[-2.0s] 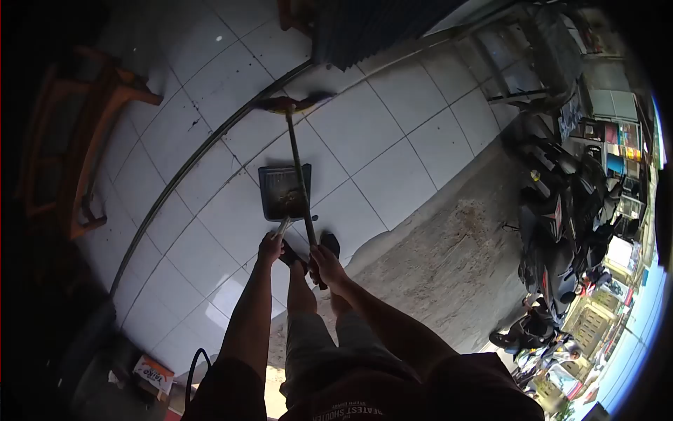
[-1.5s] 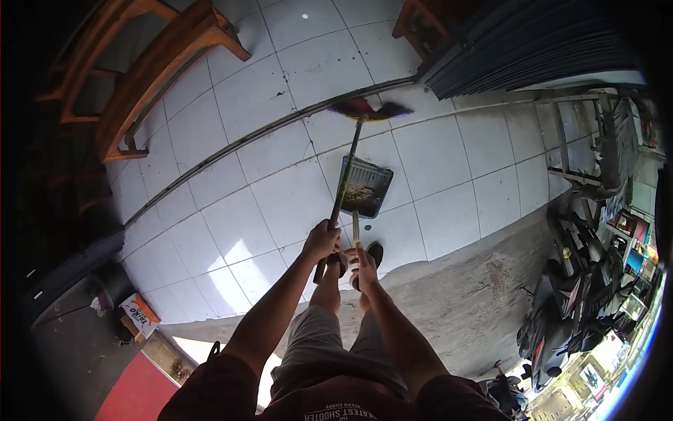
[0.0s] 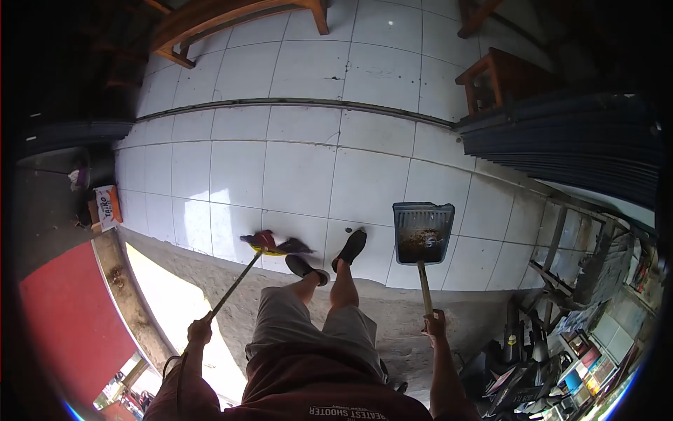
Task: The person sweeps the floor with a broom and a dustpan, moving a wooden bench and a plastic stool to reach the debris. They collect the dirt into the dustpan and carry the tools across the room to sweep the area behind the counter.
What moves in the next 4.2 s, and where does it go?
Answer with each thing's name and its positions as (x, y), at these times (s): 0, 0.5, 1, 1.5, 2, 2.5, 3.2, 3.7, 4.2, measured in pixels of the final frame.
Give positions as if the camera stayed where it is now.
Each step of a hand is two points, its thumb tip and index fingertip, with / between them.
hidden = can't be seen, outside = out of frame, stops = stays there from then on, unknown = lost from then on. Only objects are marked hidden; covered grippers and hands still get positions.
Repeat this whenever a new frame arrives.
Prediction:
broom with multicolored bristles: (242, 276) (295, 175) (195, 293) (235, 165) (184, 283) (265, 176) (272, 183) (206, 217) (255, 197)
blue long-handled dustpan: (423, 235) (400, 195) (304, 179) (303, 151) (299, 127) (362, 119) (304, 98) (286, 116) (329, 106)
left hand: (211, 321)/(212, 312) (268, 232)/(268, 221) (188, 351)/(186, 342) (221, 220)/(223, 208) (169, 329)/(170, 322) (229, 224)/(229, 224) (240, 224)/(239, 229) (178, 274)/(181, 262) (222, 236)/(228, 227)
right hand: (424, 314)/(431, 309) (425, 285)/(430, 279) (349, 259)/(356, 256) (331, 250)/(338, 248) (346, 212)/(349, 213) (391, 215)/(394, 217) (353, 182)/(357, 183) (317, 204)/(321, 207) (360, 209)/(365, 214)

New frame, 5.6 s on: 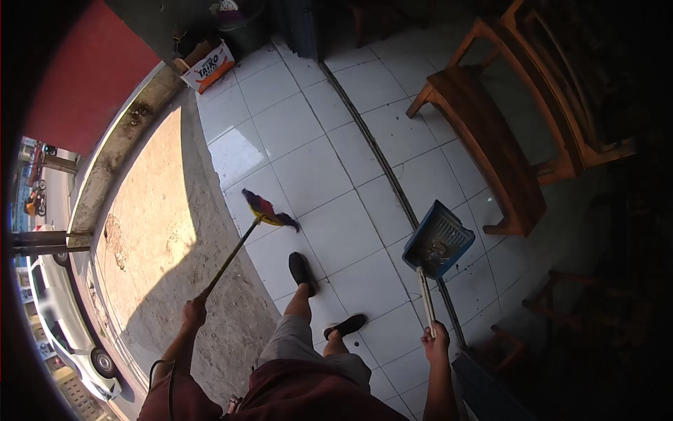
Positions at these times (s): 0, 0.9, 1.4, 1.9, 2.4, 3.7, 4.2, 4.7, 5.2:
broom with multicolored bristles: (237, 249) (134, 197) (235, 123) (136, 174) (273, 68) (154, 76) (160, 64) (153, 64) (138, 73)
blue long-handled dustpan: (436, 242) (380, 132) (331, 97) (266, 71) (320, 50) (190, 1) outside (197, 4) (199, 22)
left hand: (201, 298)/(207, 288) (110, 221)/(114, 220) (191, 153)/(196, 155) (109, 192)/(110, 198) (240, 86)/(247, 86) (129, 105)/(132, 105) (135, 87)/(139, 87) (131, 83)/(134, 83) (112, 92)/(116, 92)
right hand: (435, 322)/(432, 323) (396, 193)/(397, 196) (336, 138)/(337, 143) (272, 100)/(270, 103) (309, 87)/(309, 91) (199, 9)/(206, 8) (198, 7)/(203, 3) (198, 17)/(205, 8) (195, 37)/(201, 33)

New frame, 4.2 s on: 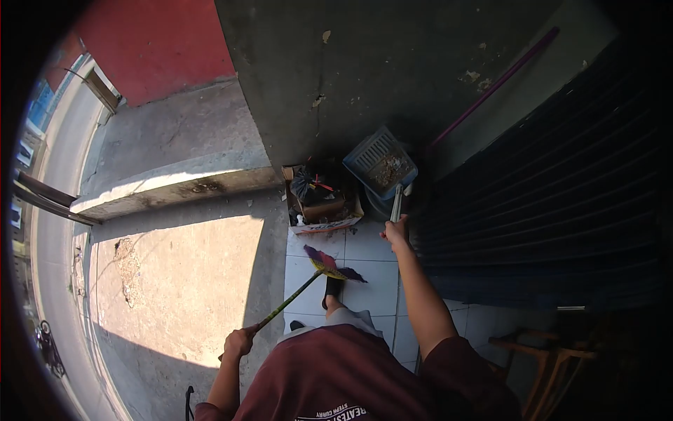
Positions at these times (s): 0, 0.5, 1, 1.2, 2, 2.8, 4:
broom with multicolored bristles: (293, 296) (278, 270) (244, 251) (233, 253) (244, 251) (308, 275) (517, 353)
blue long-handled dustpan: (382, 165) (377, 162) (357, 180) (356, 184) (357, 171) (428, 259) (526, 389)
left hand: (253, 333)/(256, 326) (244, 320)/(246, 311) (200, 292)/(204, 284) (191, 293)/(195, 285) (194, 281)/(200, 274) (272, 277)/(274, 261) (501, 352)/(499, 352)
right hand: (388, 224)/(397, 216) (371, 212)/(387, 200) (344, 217)/(354, 217) (344, 206)/(339, 213) (340, 221)/(347, 225) (403, 323)/(400, 328) (496, 408)/(493, 409)

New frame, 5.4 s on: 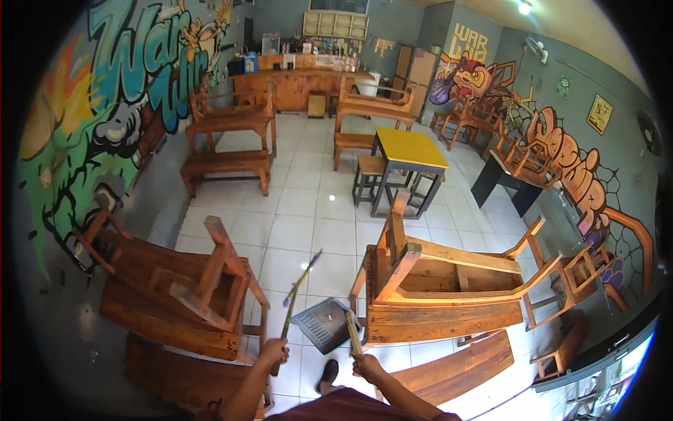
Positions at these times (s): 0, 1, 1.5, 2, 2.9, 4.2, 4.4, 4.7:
broom with multicolored bristles: (290, 307) (301, 170) (295, 150) (300, 119) (322, 110) (302, 85) (300, 83) (295, 84)
blue long-handled dustpan: (325, 325) (305, 187) (311, 157) (289, 127) (316, 105) (293, 91) (285, 94) (277, 92)
left hand: (286, 338)/(284, 344) (305, 180)/(306, 182) (293, 154)/(293, 157) (301, 129)/(300, 131) (314, 108)/(317, 116) (304, 96)/(306, 98) (294, 100)/(295, 103) (285, 101)/(285, 104)
right hand: (353, 354)/(353, 358) (314, 195)/(311, 197) (305, 167)/(305, 171) (302, 128)/(297, 138) (320, 113)/(318, 116) (308, 84)/(305, 89) (305, 80)/(303, 85) (302, 84)/(301, 86)

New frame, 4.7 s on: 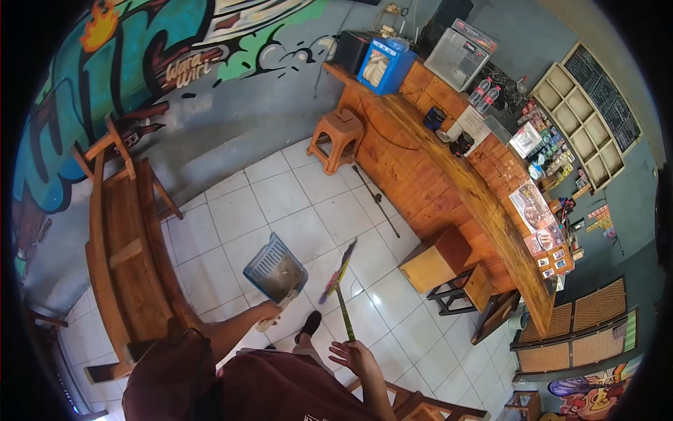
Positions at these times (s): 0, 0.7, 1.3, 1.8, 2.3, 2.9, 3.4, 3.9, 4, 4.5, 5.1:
broom with multicolored bristles: (344, 309) (348, 200) (337, 159) (332, 157) (327, 165) (314, 158) (310, 140) (313, 134) (313, 134) (308, 142) (308, 136)
blue long-handled dustpan: (277, 272) (275, 194) (256, 154) (269, 154) (285, 142) (285, 142) (262, 175) (256, 184) (256, 184) (259, 177) (248, 190)
orange-brown plastic stool: (336, 138) (336, 138) (336, 138) (336, 138) (336, 138) (341, 146) (342, 153) stops
left hand: (283, 309)/(280, 312) (274, 237)/(268, 234) (253, 184)/(248, 185) (253, 176)/(249, 176) (316, 125)/(308, 122) (319, 131)/(317, 132) (248, 184)/(236, 185) (243, 197)/(239, 198) (242, 198)/(238, 199) (248, 188)/(243, 190) (244, 202)/(236, 209)
right hand: (351, 341)/(340, 343) (347, 211)/(344, 215) (340, 165)/(337, 171) (334, 163)/(332, 167) (324, 168)/(322, 174) (318, 163)/(317, 170) (312, 148)/(312, 152) (317, 141)/(319, 144) (317, 142)/(320, 143) (308, 153)/(310, 154) (302, 150)/(303, 151)

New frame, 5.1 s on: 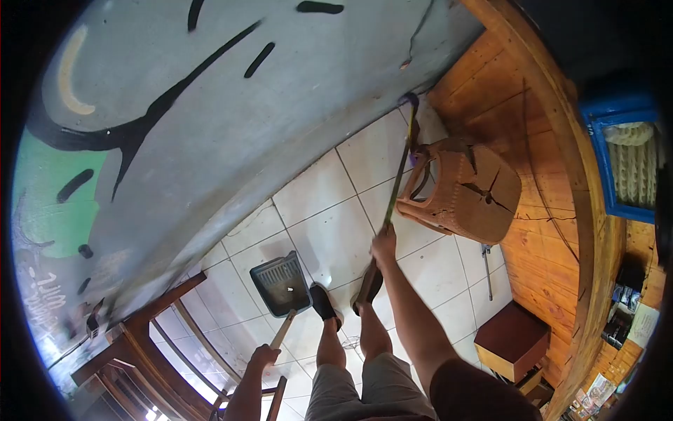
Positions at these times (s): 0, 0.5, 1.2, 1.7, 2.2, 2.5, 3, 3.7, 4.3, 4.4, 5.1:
broom with multicolored bristles: (399, 179) (367, 287) (363, 299) (277, 289) (323, 344) (237, 346) (363, 359) (392, 327) (442, 322) (441, 328) (476, 338)
blue long-handled dustpan: (282, 285) (277, 291) (254, 309) (263, 351) (285, 376) (290, 391) (284, 391) (299, 361) (331, 358) (344, 364) (408, 367)
left hand: (279, 351)/(270, 354) (271, 355)/(266, 360) (256, 377)/(254, 379) (278, 407)/(278, 409) outside outside outside (295, 417)/(291, 417) (304, 405)/(296, 405) (312, 410)/(303, 409) (361, 410)/(352, 411)
right hand: (383, 228)/(383, 224) (398, 335)/(401, 324) (395, 346)/(397, 334) (328, 310)/(319, 300) (384, 368)/(378, 359) (274, 354)/(271, 347) (416, 384)/(416, 376) (418, 371)/(422, 366) (434, 359)/(433, 357) (431, 371)/(431, 366) (449, 374)/(450, 369)

